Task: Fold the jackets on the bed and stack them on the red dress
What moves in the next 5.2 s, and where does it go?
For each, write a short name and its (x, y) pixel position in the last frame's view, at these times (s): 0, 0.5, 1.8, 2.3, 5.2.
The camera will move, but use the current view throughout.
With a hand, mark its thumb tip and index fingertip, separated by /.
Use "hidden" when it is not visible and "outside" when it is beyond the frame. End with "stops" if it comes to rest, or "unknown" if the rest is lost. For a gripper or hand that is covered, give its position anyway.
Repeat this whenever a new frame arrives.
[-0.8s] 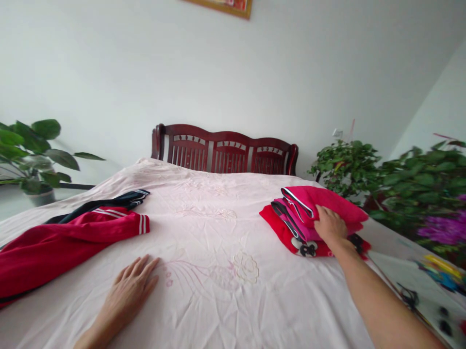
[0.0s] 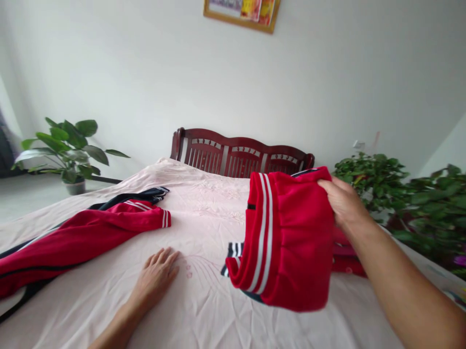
red, navy and white track jacket: (284, 240) (273, 282) (195, 292) (194, 296) hidden
left hand: (174, 266)/(178, 253) (175, 265)/(179, 255) (128, 254)/(124, 241) (176, 317)/(177, 322) unknown

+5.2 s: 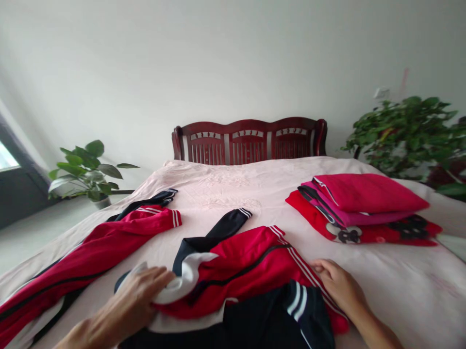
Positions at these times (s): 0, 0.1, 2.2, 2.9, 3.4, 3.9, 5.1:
red, navy and white track jacket: hidden (225, 271) (115, 244) stops
red, navy and white track jacket: (368, 193) (368, 193) (368, 193) (366, 191) (322, 204) (300, 271) (258, 246)
right hand: (324, 273)/(311, 265) (324, 272)/(311, 265) (331, 260)/(321, 247) (350, 197)/(352, 189) (324, 144)/(319, 142) (311, 199)/(310, 206) (228, 346)/(214, 326)

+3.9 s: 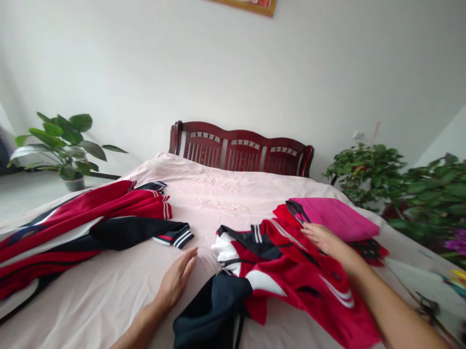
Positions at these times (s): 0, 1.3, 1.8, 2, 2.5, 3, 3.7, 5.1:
red, navy and white track jacket: (280, 276) (268, 246) (209, 255) (187, 259) (148, 265) (159, 255) (127, 228) (137, 202)
left hand: (194, 257)/(197, 249) (227, 152)/(227, 154) unknown
right hand: (299, 213)/(296, 219) (219, 336)/(207, 318) (276, 261)/(270, 246) (275, 277)/(266, 264) stops

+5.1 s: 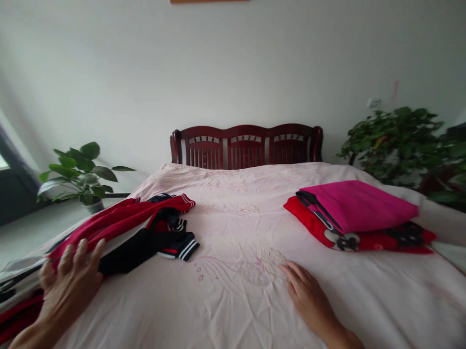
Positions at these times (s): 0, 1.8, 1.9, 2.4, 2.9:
pink and black jacket: (358, 205) (326, 220) (331, 241) (325, 233) (311, 263)
left hand: (113, 266)/(119, 242) (191, 236)/(192, 230) (193, 238)/(192, 230) (194, 244)/(196, 235) (215, 249)/(217, 242)
right hand: (290, 279)/(280, 266) (329, 215)/(321, 202) (325, 208)/(317, 194) (342, 162)/(330, 169) (312, 240)/(325, 224)

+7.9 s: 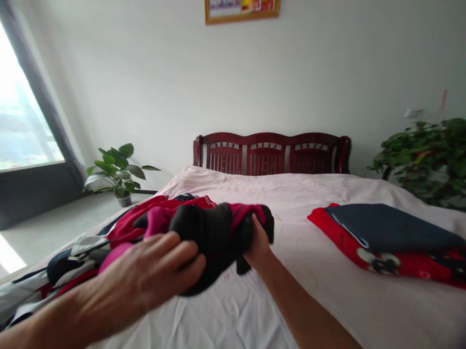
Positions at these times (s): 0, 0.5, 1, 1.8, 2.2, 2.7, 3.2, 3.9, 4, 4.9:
pink and black jacket: (197, 240) (124, 245) (154, 232) stops
navy and teal jacket: (393, 228) (393, 228) (393, 228) (393, 228) (393, 228) (386, 224) (395, 212) (276, 259) (275, 260) (256, 275)
left hand: (183, 268)/(199, 265) (125, 253)/(138, 236) (204, 245)/(215, 244) (217, 244)/(218, 233) (225, 262)/(224, 248) (227, 260)/(225, 247) (228, 259)/(226, 246) (218, 251)/(216, 242) (218, 251)/(217, 242) (190, 235)/(206, 233)
right hand: (250, 211)/(231, 213) (236, 266)/(233, 259) (269, 286)/(263, 285) (276, 287)/(265, 284) (295, 267)/(289, 264) (385, 235)/(391, 238) (373, 210)/(385, 199) (286, 264)/(282, 254) (293, 261)/(292, 247) outside/(212, 331)

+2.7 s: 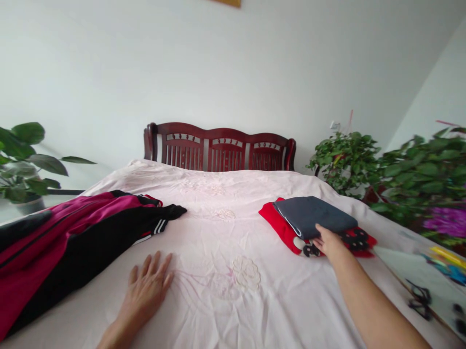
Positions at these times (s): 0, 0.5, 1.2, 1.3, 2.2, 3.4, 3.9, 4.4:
navy and teal jacket: (315, 215) (321, 205) (220, 264) (222, 263) (188, 295) (203, 284) (211, 282) (212, 283)
left hand: (169, 272)/(169, 256) (169, 271)/(170, 255) (156, 264)/(157, 252) (157, 264)/(158, 252) (108, 253)/(140, 244) (135, 229)/(135, 225) (205, 293)/(214, 276) (210, 261)/(212, 251)
right hand: (314, 224)/(317, 226) (306, 204)/(315, 193) (231, 267)/(229, 255) (238, 261)/(240, 246) outside (274, 282)/(275, 290) (282, 232)/(286, 224) (251, 236)/(247, 238)

